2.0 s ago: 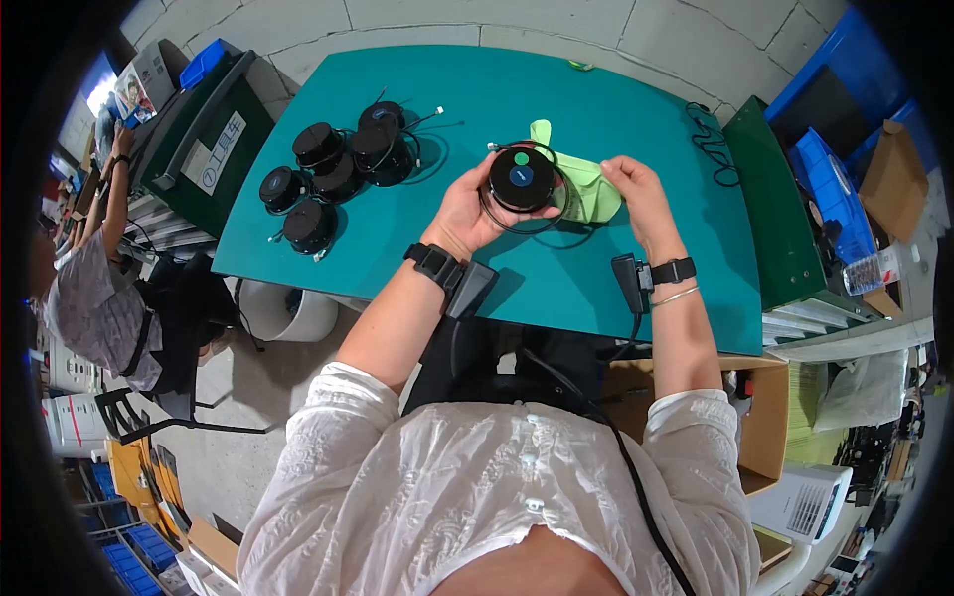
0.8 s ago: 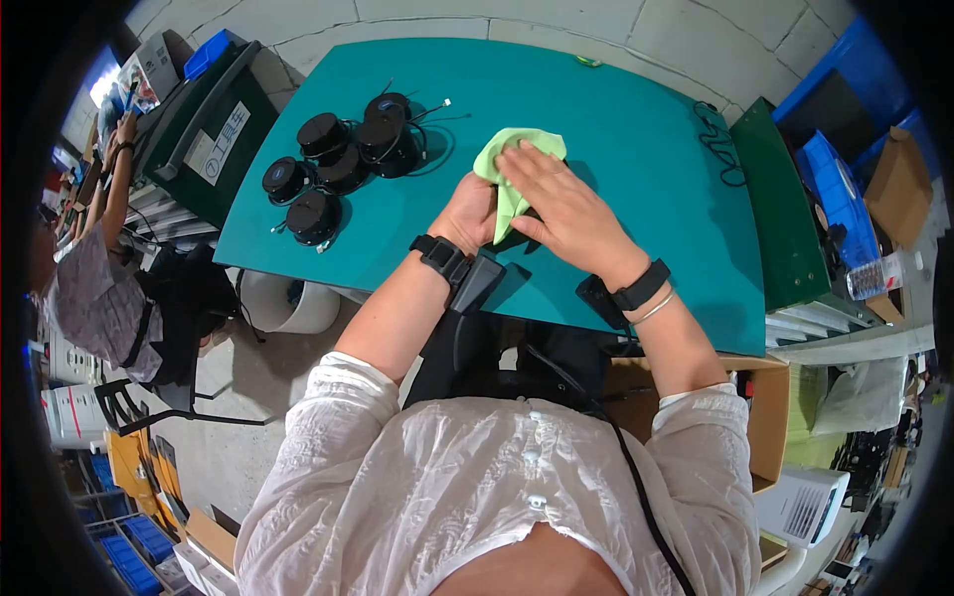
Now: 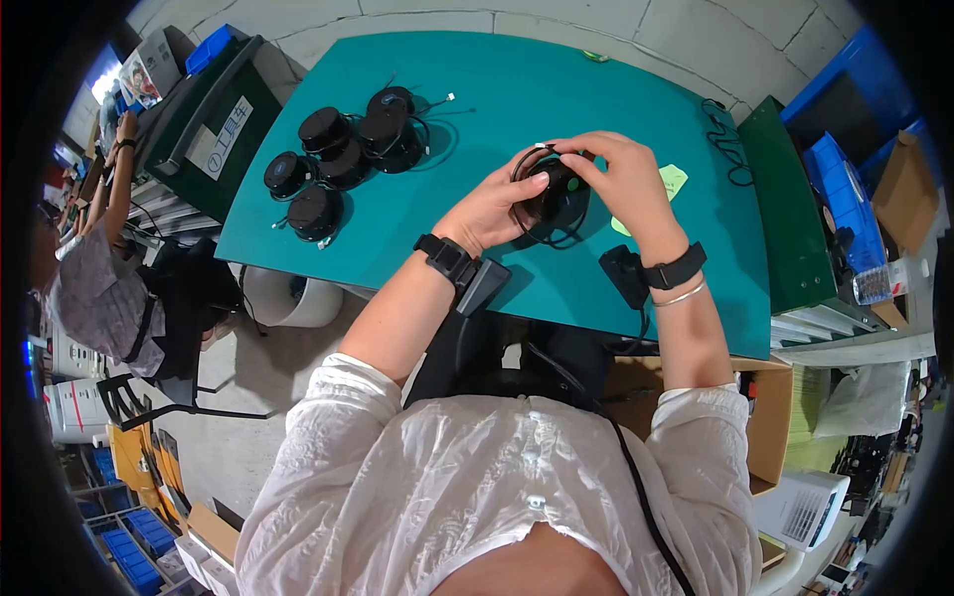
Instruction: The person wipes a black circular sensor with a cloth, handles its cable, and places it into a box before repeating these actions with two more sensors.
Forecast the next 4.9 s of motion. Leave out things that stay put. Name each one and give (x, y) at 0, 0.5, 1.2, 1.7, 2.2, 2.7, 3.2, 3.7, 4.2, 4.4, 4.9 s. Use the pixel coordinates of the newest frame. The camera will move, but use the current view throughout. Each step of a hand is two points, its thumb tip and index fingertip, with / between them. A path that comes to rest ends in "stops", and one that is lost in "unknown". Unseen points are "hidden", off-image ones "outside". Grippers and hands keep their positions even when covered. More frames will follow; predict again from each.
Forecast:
black round sensor with green sticker: (555, 194) (556, 199) (536, 164) (538, 167) (537, 166) (540, 166) (543, 170) (542, 172) (554, 179) (561, 187) (566, 210)
left hand: (544, 171)/(559, 150) (548, 175)/(566, 159) (501, 130)/(552, 130) (503, 130)/(552, 129) (497, 133)/(545, 127) (498, 133)/(547, 129) (508, 134)/(555, 133) (509, 134)/(559, 137) (505, 133)/(559, 142) (533, 151)/(567, 148) (552, 172)/(581, 173)
right hand: (567, 159)/(568, 148) (569, 145)/(572, 143) (642, 133)/(625, 143) (638, 146)/(626, 146) (609, 177)/(598, 169) (624, 178)/(610, 168) (661, 165)/(645, 156) (669, 158)/(654, 148) (590, 150)/(585, 146) (591, 142)/(588, 144) (608, 125)/(615, 122)

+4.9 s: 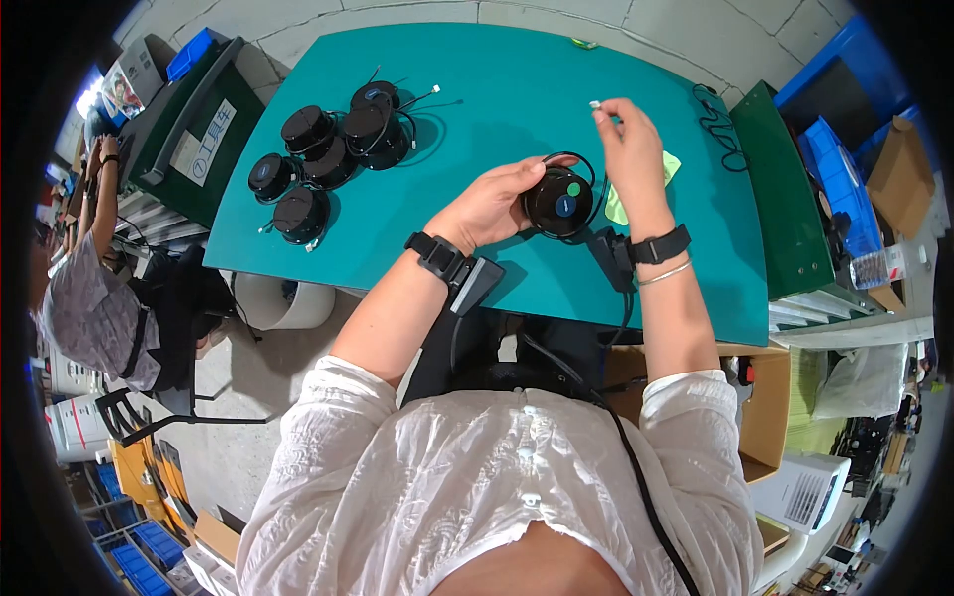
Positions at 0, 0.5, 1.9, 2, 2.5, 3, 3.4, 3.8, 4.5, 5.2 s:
black round sensor with green sticker: (559, 201) (527, 177) (711, 216) (781, 286) (725, 443) (714, 443) hidden hidden hidden hidden
black round sensor with cable: (374, 134) (374, 134) (374, 134) (374, 134) (374, 134) (374, 134) (374, 134) (374, 134) (380, 115) (577, 93)
left hand: (543, 162)/(573, 162) (519, 143)/(542, 126) (564, 169)/(599, 162) (541, 162)/(574, 147) (531, 161)/(540, 143) (497, 198)/(503, 170) (510, 218)/(506, 180) (459, 230)/(450, 200) (402, 137)/(351, 100) (585, 127)/(572, 42)
right hand: (600, 113)/(607, 109) (531, 142)/(531, 137) (686, 242)/(719, 198) (761, 291)/(791, 261) (717, 436)/(727, 448) (706, 438)/(718, 449) (718, 428)/(725, 450) (809, 399)/(815, 397) (588, 91)/(585, 75) (595, 103)/(588, 77)

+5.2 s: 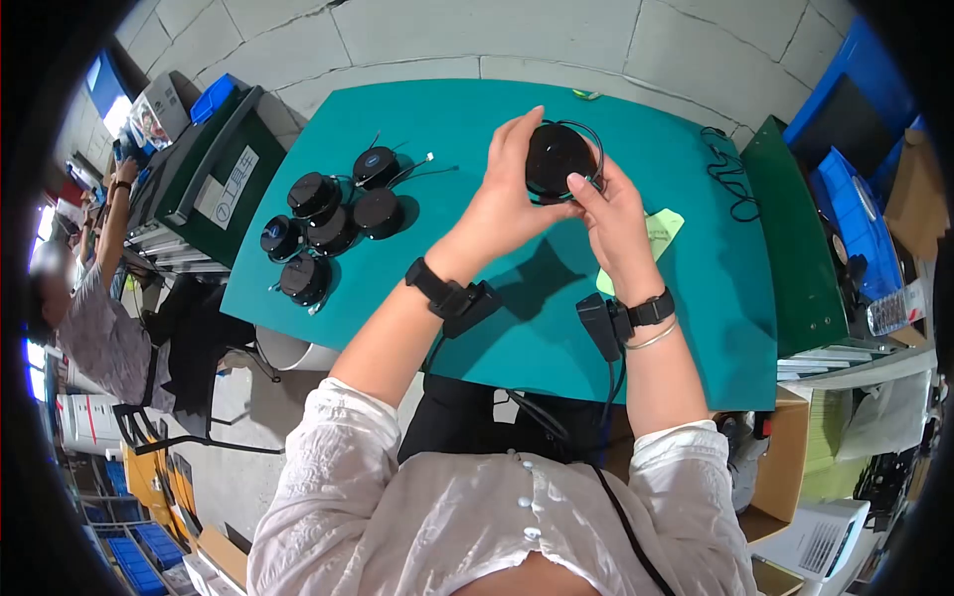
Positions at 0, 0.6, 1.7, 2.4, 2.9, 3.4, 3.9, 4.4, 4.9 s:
light green cloth: (657, 234) (657, 234) (657, 234) (626, 246) (632, 247) (634, 193) (631, 213) (648, 198) (542, 191)
black round sensor with cable: (559, 161) (525, 175) (522, 187) (490, 165) (471, 148) (510, 172) stops
left hand: (564, 200)/(543, 110) (495, 179)/(525, 142) (487, 163)/(519, 153) (448, 143)/(494, 147) (424, 136)/(467, 127) (490, 186)/(503, 151) (490, 184)/(506, 152) (513, 202)/(513, 153) (522, 207)/(518, 154)
right hand: (571, 175)/(570, 143) (546, 190)/(548, 149) (570, 183)/(559, 168) (632, 199)/(644, 204) (657, 227)/(662, 215) (652, 192)/(655, 207) (644, 194)/(654, 204) (673, 184)/(679, 185) (553, 200)/(553, 182)

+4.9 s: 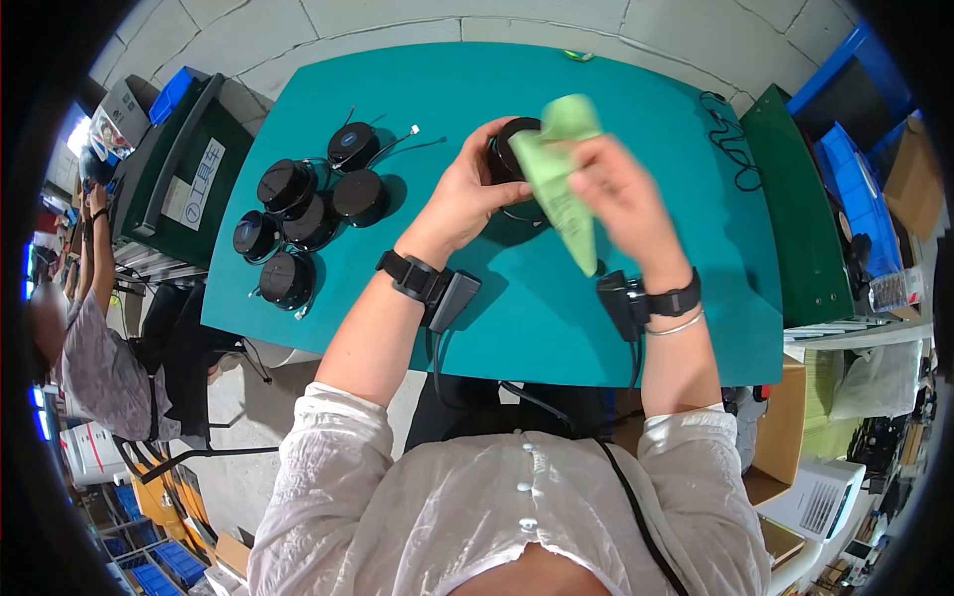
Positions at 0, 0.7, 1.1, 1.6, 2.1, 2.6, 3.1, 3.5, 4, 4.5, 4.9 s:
light green cloth: (559, 171) (537, 144) (559, 180) (531, 157) (590, 185) (639, 173) (656, 184) stops
black round sensor with cable: (514, 152) (528, 162) (536, 168) (544, 175) (553, 184) (498, 137) (535, 164) (551, 180) (548, 177) (491, 131) (491, 132)
left hand: (529, 186)/(519, 124) (529, 188)/(516, 130) (549, 214)/(539, 134) (530, 187)/(527, 147) (552, 230)/(549, 139) (500, 176)/(490, 98) (535, 216)/(530, 121) (537, 223)/(547, 134) (539, 222)/(542, 131) (495, 158)/(484, 103) (494, 149)/(481, 108)
right hand: (570, 180)/(567, 159) (496, 236)/(472, 179) (544, 180)/(556, 113) (492, 239)/(466, 186) (599, 146)/(570, 130) (649, 138)/(661, 115) (537, 196)/(534, 192) (560, 180)/(557, 184) (582, 156)/(570, 142) (620, 149)/(597, 137) (604, 148)/(594, 128)

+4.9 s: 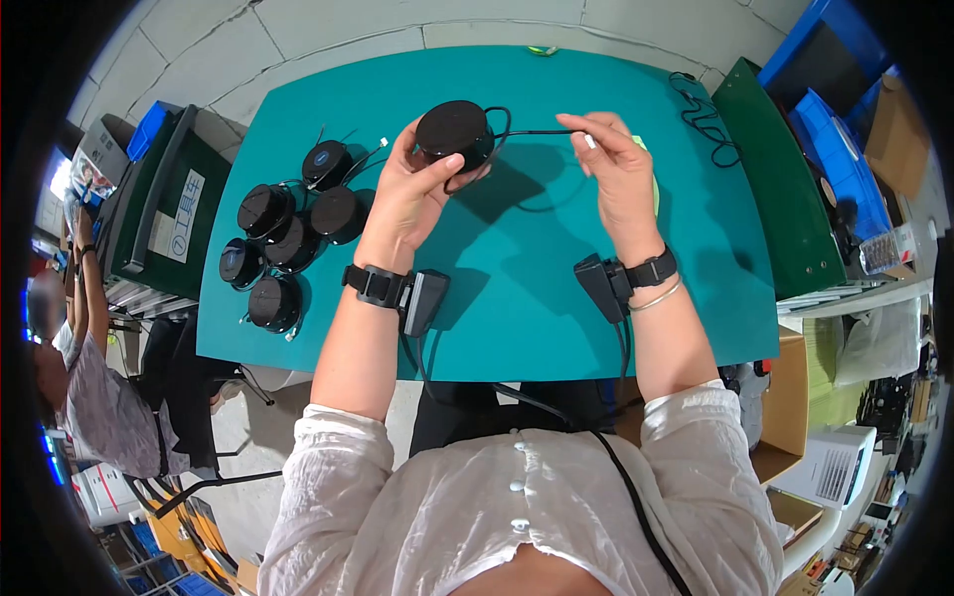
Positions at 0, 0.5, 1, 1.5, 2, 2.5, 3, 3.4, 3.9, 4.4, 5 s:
black round sensor with cable: (455, 137) (470, 144) (460, 142) (457, 144) (460, 144) (457, 138) (466, 143) (471, 146) (469, 144) (511, 182) (511, 162)
left hand: (459, 154)/(444, 114) (475, 168)/(463, 118) (464, 157)/(449, 122) (465, 152)/(450, 126) (467, 153)/(448, 125) (463, 150)/(447, 120) (474, 160)/(456, 122) (477, 163)/(461, 121) (478, 165)/(458, 122) (515, 225)/(509, 147) (511, 195)/(479, 124)
right hand: (569, 140)/(558, 121) (614, 128)/(585, 121) (584, 143)/(560, 137) (528, 174)/(532, 180) (527, 175)/(531, 178) (518, 196)/(520, 183) (528, 184)/(536, 185) (532, 183)/(541, 184) (533, 182)/(537, 176) (605, 124)/(592, 121) (501, 180)/(530, 121)

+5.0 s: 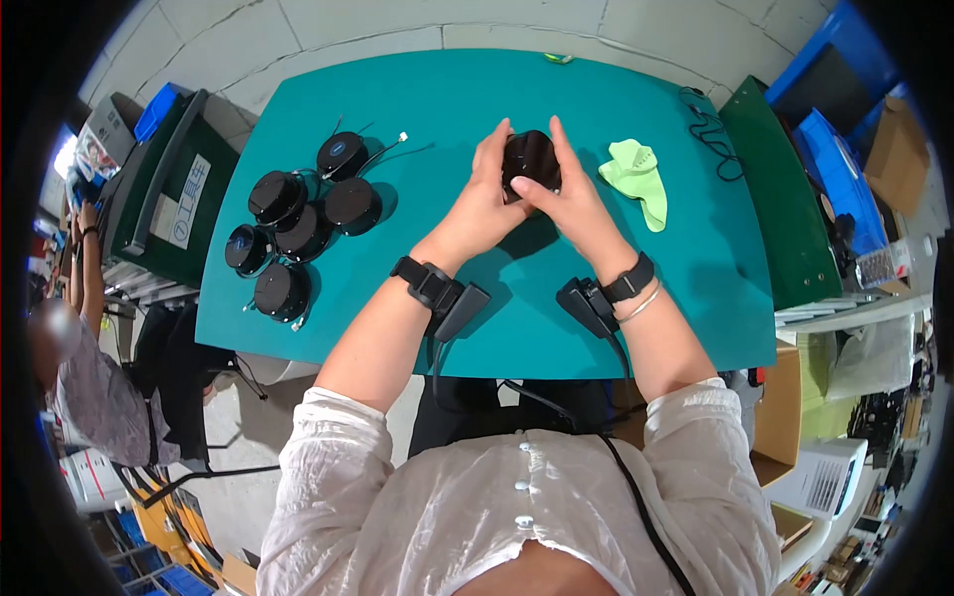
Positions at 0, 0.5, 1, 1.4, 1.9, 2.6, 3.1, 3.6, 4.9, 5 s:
light green cloth: (637, 177) (637, 177) (637, 177) (637, 177) (637, 177) (637, 177) (637, 177) (637, 177) (637, 177) (619, 161)
black round sensor with cable: (531, 164) (758, 240) (746, 438) (707, 457) hidden hidden hidden hidden hidden hidden
black round sensor with cable: (277, 198) (277, 198) (277, 198) (277, 198) (277, 198) (277, 198) (278, 187) (393, 98) (513, 165) (514, 167)
left hand: (529, 196)/(502, 125) (561, 235)/(580, 164) (509, 178)/(518, 168) (499, 174)/(495, 161) (536, 206)/(523, 184) (372, 185)/(370, 167) (302, 180)/(261, 185) (425, 113)/(343, 61) (480, 131)/(535, 132) (479, 131)/(535, 132)
right hand: (522, 181)/(550, 126) (737, 274)/(750, 207) (749, 426)/(752, 431) (696, 453)/(715, 465) (701, 455)/(708, 457) (812, 348)/(821, 330) (664, 114)/(661, 97) (632, 132)/(620, 120) (578, 159)/(590, 125) (603, 167)/(617, 145)

